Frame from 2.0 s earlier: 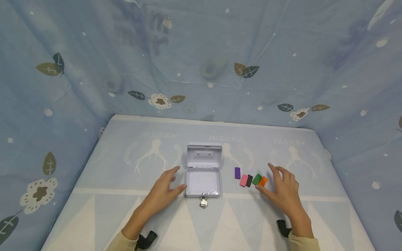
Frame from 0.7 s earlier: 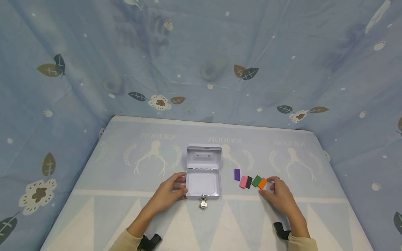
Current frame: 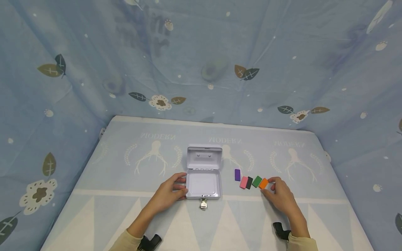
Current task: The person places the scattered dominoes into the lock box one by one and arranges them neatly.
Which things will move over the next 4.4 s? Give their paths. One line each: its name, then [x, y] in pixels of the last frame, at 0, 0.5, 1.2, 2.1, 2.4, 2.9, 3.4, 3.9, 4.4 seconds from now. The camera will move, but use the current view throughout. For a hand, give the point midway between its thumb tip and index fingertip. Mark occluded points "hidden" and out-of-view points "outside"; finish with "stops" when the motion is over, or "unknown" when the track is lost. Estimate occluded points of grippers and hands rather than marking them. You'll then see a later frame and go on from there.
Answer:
orange domino: [264, 183] [262, 183] [248, 181] [221, 179] [211, 179] [195, 182] [190, 184] stops
right hand: [265, 187] [263, 185] [248, 183] [222, 182] [211, 182] [195, 184] [189, 186] stops

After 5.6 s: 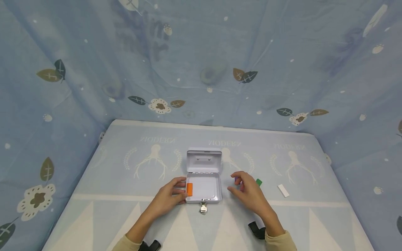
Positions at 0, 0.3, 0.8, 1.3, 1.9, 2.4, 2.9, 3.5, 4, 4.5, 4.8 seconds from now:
purple domino: [237, 179] [237, 179] [237, 179] [237, 178] [237, 178] [236, 178] [232, 179] [220, 181] [205, 184] [196, 188] [196, 189]
right hand: [229, 183] [235, 182] [238, 179] [238, 178] [238, 179] [237, 179] [232, 181] [219, 184] [205, 187] [196, 189] [195, 190]

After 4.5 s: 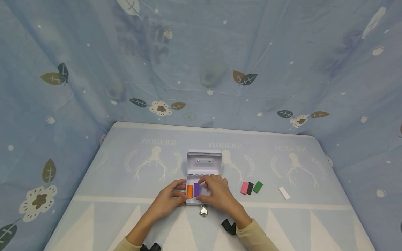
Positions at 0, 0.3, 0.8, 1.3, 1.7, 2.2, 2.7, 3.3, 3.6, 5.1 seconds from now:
right hand: [196, 191] [195, 192] [195, 193] [194, 194] [197, 190] [213, 187] [226, 185] [241, 186] [246, 186] [250, 190]

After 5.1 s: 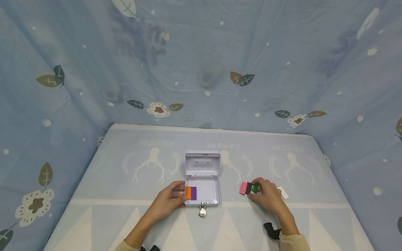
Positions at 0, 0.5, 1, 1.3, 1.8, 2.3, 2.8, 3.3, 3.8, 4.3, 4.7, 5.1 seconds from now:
black domino: [249, 188] [250, 187] [244, 185] [238, 185] [228, 185] [216, 186] [204, 189] [200, 192] stops
right hand: [249, 190] [251, 188] [244, 186] [238, 187] [228, 188] [216, 188] [204, 191] [199, 193] [199, 194] [199, 192] [208, 191] [219, 189]

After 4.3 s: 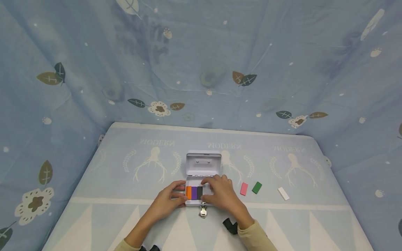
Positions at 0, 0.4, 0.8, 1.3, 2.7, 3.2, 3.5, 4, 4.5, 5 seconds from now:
green domino: [257, 188] [257, 188] [257, 188] [257, 188] [257, 188] [257, 188] [257, 188] [254, 186] [246, 185] [234, 184]
right hand: [200, 192] [209, 191] [220, 189] [233, 187] [258, 189] [258, 190] [258, 190] [254, 187] [245, 186] [233, 187]

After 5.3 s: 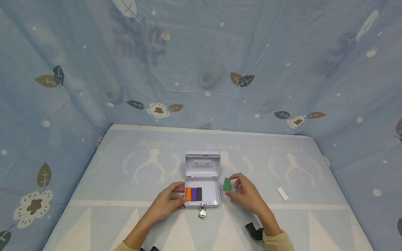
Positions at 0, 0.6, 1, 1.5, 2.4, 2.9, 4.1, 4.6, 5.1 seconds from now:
green domino: [227, 185] [215, 187] [208, 192] [205, 193] stops
right hand: [226, 187] [214, 190] [207, 194] [205, 195] [206, 194] [217, 188] [242, 189] [244, 191] [244, 192]

